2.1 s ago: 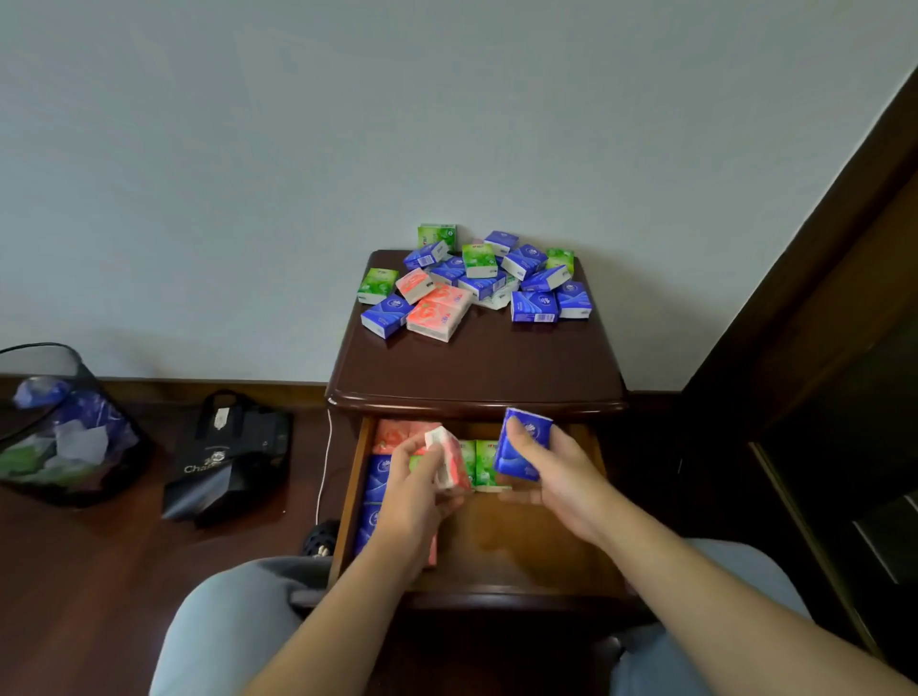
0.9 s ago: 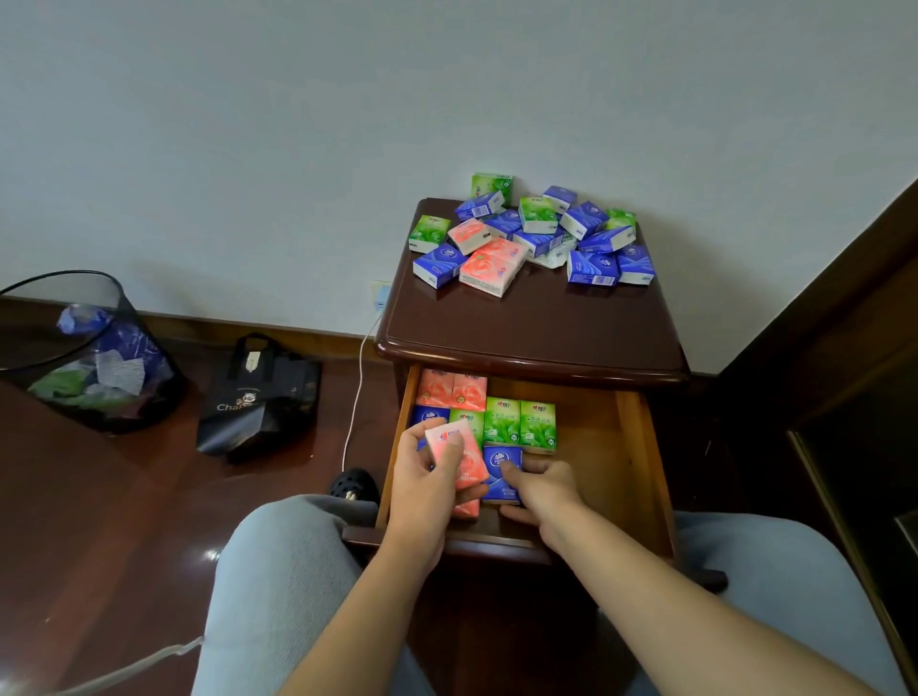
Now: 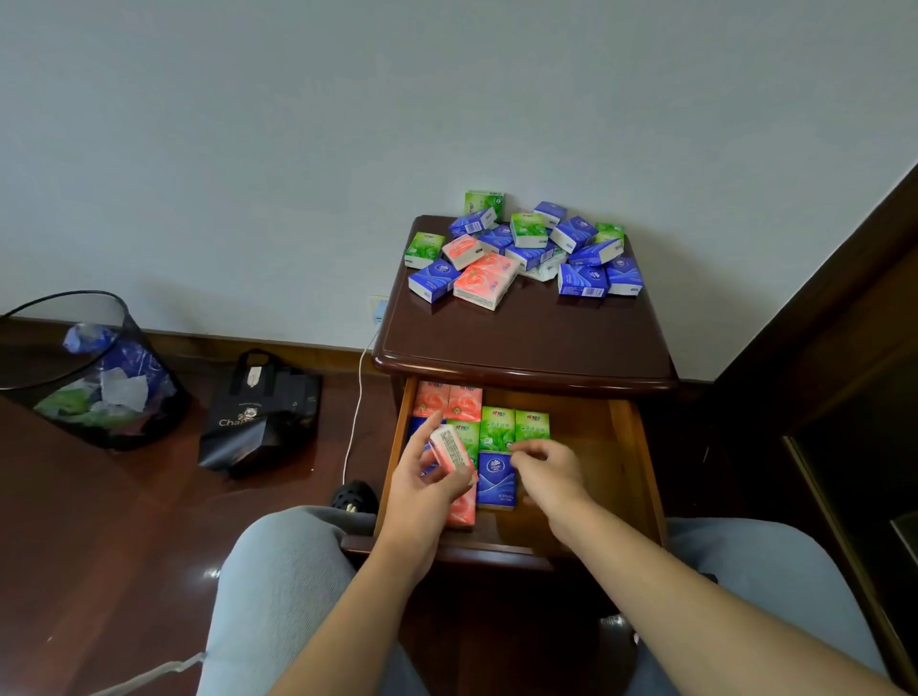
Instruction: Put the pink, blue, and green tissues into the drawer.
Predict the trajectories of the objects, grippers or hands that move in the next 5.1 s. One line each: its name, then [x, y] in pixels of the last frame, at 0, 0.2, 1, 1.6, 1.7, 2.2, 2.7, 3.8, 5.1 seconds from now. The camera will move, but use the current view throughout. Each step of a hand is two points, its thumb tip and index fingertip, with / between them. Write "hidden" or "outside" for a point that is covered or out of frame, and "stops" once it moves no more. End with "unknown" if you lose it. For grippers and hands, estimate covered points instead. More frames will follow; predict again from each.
blue tissue pack: [496, 479] [496, 479] [496, 479] [496, 479] [496, 479] [496, 474] [496, 449] [497, 445] [498, 438]
pink tissue pack: [452, 452] [465, 453] [538, 491] [533, 482] [534, 482] [524, 485] [521, 459] [528, 446] [534, 443]
green tissue pack: [496, 428] [496, 428] [496, 428] [496, 428] [496, 428] [498, 425] [497, 405] stops
green tissue pack: [532, 428] [532, 428] [532, 428] [532, 428] [532, 428] [534, 424] [530, 407] stops
left hand: [473, 470]/[445, 413] [505, 463]/[472, 412] [478, 489]/[480, 457] [482, 500]/[476, 465] [483, 500]/[477, 465] [481, 499]/[476, 467] [482, 498]/[477, 468] [484, 502]/[474, 469] [484, 500]/[474, 476]
right hand: [513, 451]/[510, 451] [498, 451]/[486, 428] [534, 489]/[551, 477] [526, 497]/[550, 480] [522, 500]/[552, 473] [498, 502]/[491, 436] [498, 474]/[492, 413] [491, 477]/[517, 408] [512, 473]/[546, 421]

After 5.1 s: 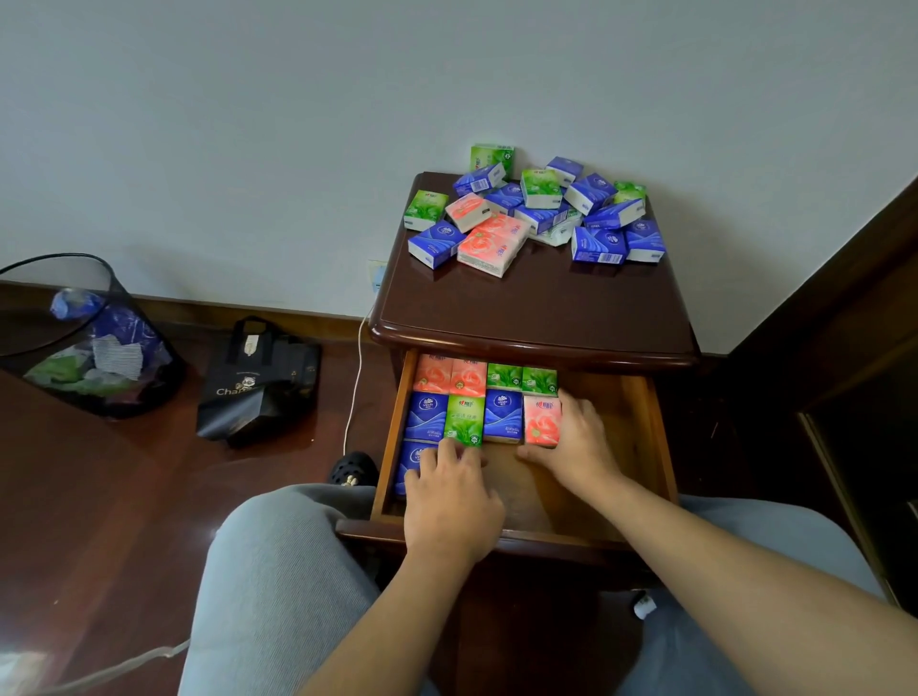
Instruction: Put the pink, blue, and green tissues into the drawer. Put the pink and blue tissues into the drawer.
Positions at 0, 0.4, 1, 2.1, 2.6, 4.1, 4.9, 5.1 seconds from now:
blue tissue pack: [503, 415] [502, 410] [504, 381] [528, 378] [506, 382] stops
pink tissue pack: [542, 420] [539, 413] [539, 386] [549, 418] [542, 395] [542, 388] stops
pink tissue pack: [488, 253] [488, 253] [488, 253] [488, 253] [488, 253] [488, 253] [502, 302] [499, 338]
blue tissue pack: [598, 245] [598, 245] [598, 245] [598, 245] [598, 245] [598, 245] [581, 269] [583, 283]
left hand: [488, 482]/[477, 455] [488, 482]/[477, 456] [487, 481]/[477, 453] [525, 375]/[537, 366] [503, 433]/[513, 387] [531, 304]/[488, 240] [521, 310]/[504, 257] [515, 357]/[498, 283]
right hand: [518, 451]/[555, 397] [511, 439]/[550, 408] [508, 400]/[553, 379] [538, 430]/[562, 388] [542, 414]/[572, 380] [567, 277]/[602, 236] [559, 273]/[604, 252] [555, 295]/[596, 260]

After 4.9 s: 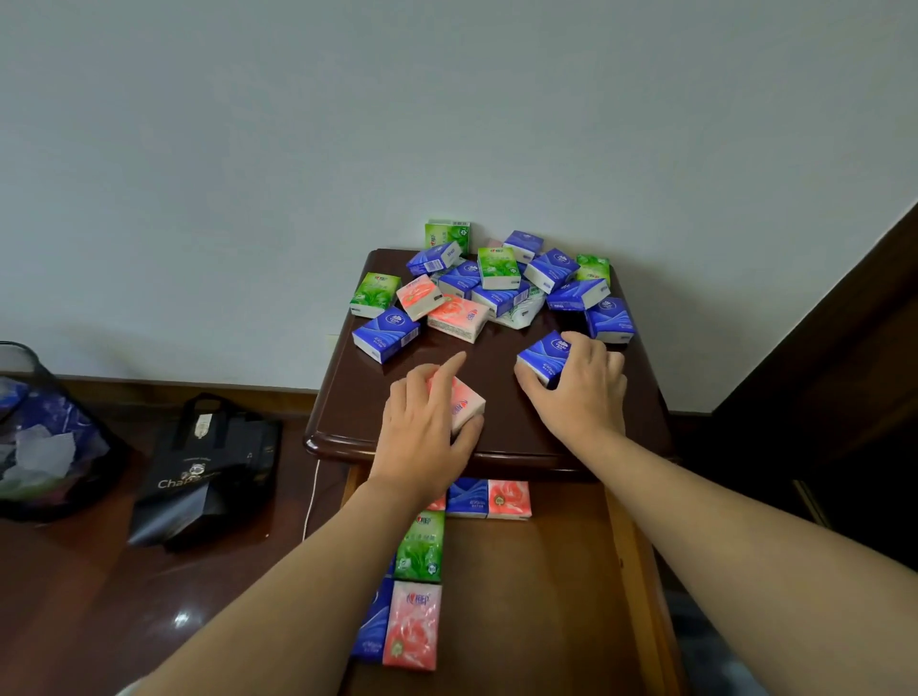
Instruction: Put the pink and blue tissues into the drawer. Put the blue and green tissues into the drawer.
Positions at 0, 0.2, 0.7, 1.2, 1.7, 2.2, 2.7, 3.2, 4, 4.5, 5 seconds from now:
pink tissue pack: [458, 402] [453, 450] [381, 601] [370, 580] [366, 571] [453, 566] [513, 562] [510, 547] stops
blue tissue pack: [545, 356] [547, 375] [515, 579] [471, 549] [466, 540] [466, 549] [465, 560] stops
blue tissue pack: [577, 294] [577, 294] [577, 294] [577, 294] [577, 294] [577, 294] [577, 294] [577, 294] [577, 294] [570, 306] [500, 387]
left hand: [478, 413]/[456, 354] [472, 474]/[447, 389] [438, 598]/[373, 570] [379, 578]/[350, 547] [372, 574]/[346, 545] [417, 553]/[432, 546] [441, 627]/[417, 564] [436, 614]/[420, 552] [527, 446]/[514, 395] [518, 446]/[513, 393] [428, 420]/[410, 391]
right hand: [521, 364]/[568, 337] [515, 393]/[559, 350] [486, 581]/[530, 530] [474, 561]/[493, 546] [479, 550]/[485, 551] [445, 562]/[445, 543] [519, 554]/[540, 537] [511, 541]/[533, 517] [585, 370]/[622, 323] [566, 325]/[583, 296] [487, 404]/[513, 386]

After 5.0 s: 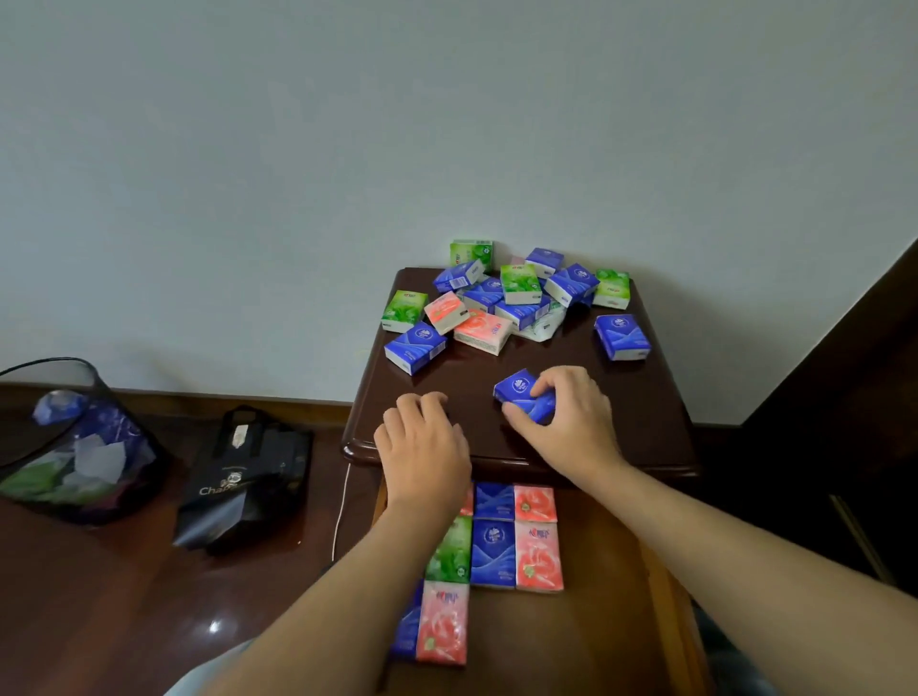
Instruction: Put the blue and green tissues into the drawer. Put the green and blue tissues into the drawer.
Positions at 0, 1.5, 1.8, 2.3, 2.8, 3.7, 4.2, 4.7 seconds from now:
blue tissue pack: [524, 396] [507, 626] [501, 622] stops
blue tissue pack: [415, 347] [420, 597] [430, 586] [425, 589] [493, 587] [539, 618] stops
left hand: [456, 428]/[438, 401] [456, 598]/[415, 563] [447, 606]/[418, 549] [439, 595]/[411, 556] [479, 589]/[481, 569] [471, 641]/[482, 592] [510, 611]/[498, 567] [520, 448]/[512, 406]
right hand: [511, 412]/[537, 396] [501, 626]/[513, 614] [489, 617]/[516, 620] [491, 610]/[511, 617] [490, 598]/[503, 573] [538, 611]/[562, 602] [553, 549]/[573, 556] [588, 422]/[615, 367]

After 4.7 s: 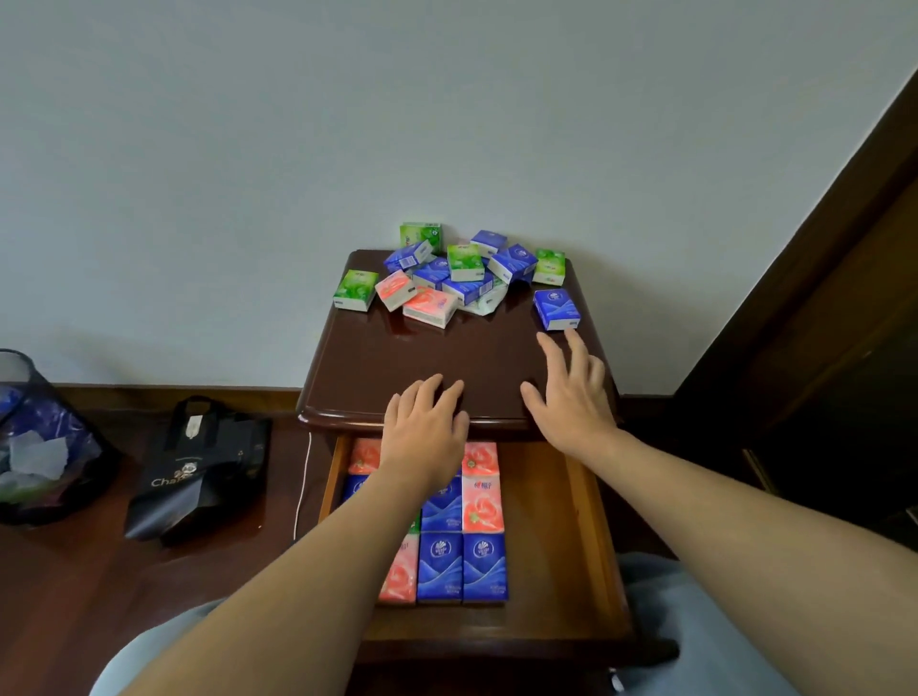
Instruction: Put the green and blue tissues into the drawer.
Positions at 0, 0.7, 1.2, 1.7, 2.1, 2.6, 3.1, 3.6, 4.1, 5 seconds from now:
blue tissue pack: [556, 309] [499, 342] [470, 355] [470, 355] [475, 354] [533, 480] [527, 478] [517, 479] [537, 488] [521, 478]
green tissue pack: [356, 288] [356, 288] [356, 288] [356, 307] [384, 372] [434, 504] [448, 525] [455, 522] [518, 508] [554, 482]
left hand: [462, 406]/[456, 371] [461, 407]/[459, 369] [377, 339]/[339, 303] [381, 319]/[354, 312] [394, 395]/[364, 358] [465, 531]/[425, 473] [474, 516]/[450, 488] [450, 498]/[449, 484] [531, 499]/[550, 500] [511, 500]/[530, 469]
right hand: [524, 383]/[547, 334] [492, 358]/[512, 340] [458, 365]/[486, 340] [457, 364]/[485, 339] [458, 371]/[482, 341] [515, 460]/[531, 451] [531, 483]/[548, 462] [520, 490]/[536, 466] [516, 566]/[521, 457] [547, 503]/[548, 450]

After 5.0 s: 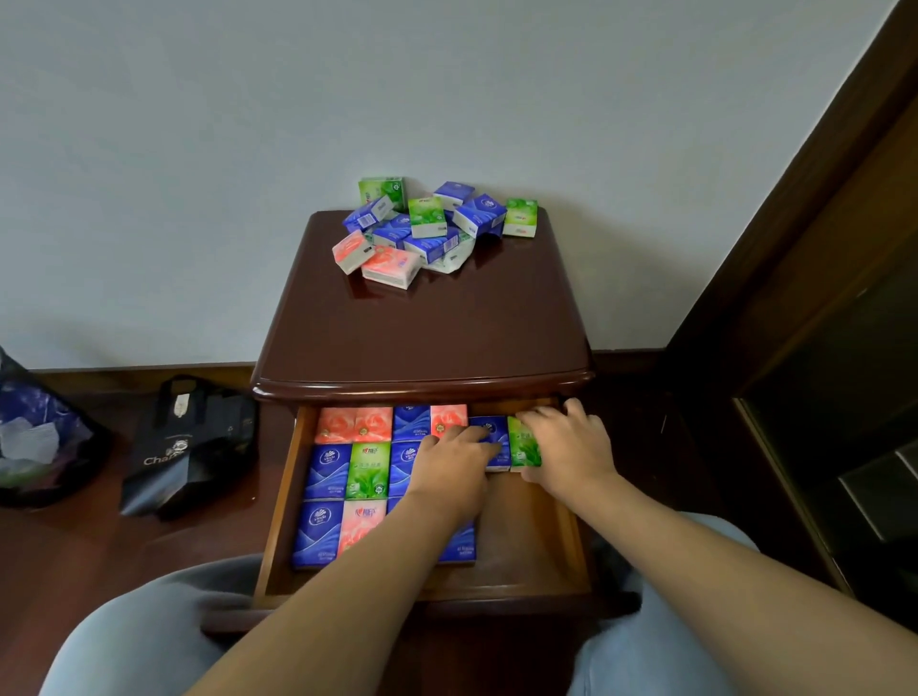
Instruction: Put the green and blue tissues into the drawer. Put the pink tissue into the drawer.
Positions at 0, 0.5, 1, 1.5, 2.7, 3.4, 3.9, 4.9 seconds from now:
pink tissue pack: [353, 251] [353, 251] [353, 251] [353, 251] [351, 380] [392, 503] [394, 508] [464, 484]
pink tissue pack: [392, 267] [392, 267] [392, 267] [392, 267] [438, 378] [512, 495] [499, 494] [491, 524]
left hand: [479, 462]/[500, 430] [478, 468]/[499, 432] [410, 366]/[405, 365] [358, 317]/[310, 280] [336, 376]/[334, 366] [407, 515]/[363, 457] [407, 516]/[371, 480] [447, 476]/[468, 475]
right hand: [518, 463]/[519, 409] [507, 468]/[515, 402] [497, 364]/[508, 374] [394, 309]/[408, 254] [442, 377]/[444, 370] [501, 492]/[519, 458] [499, 492]/[516, 486] [459, 555]/[486, 448]

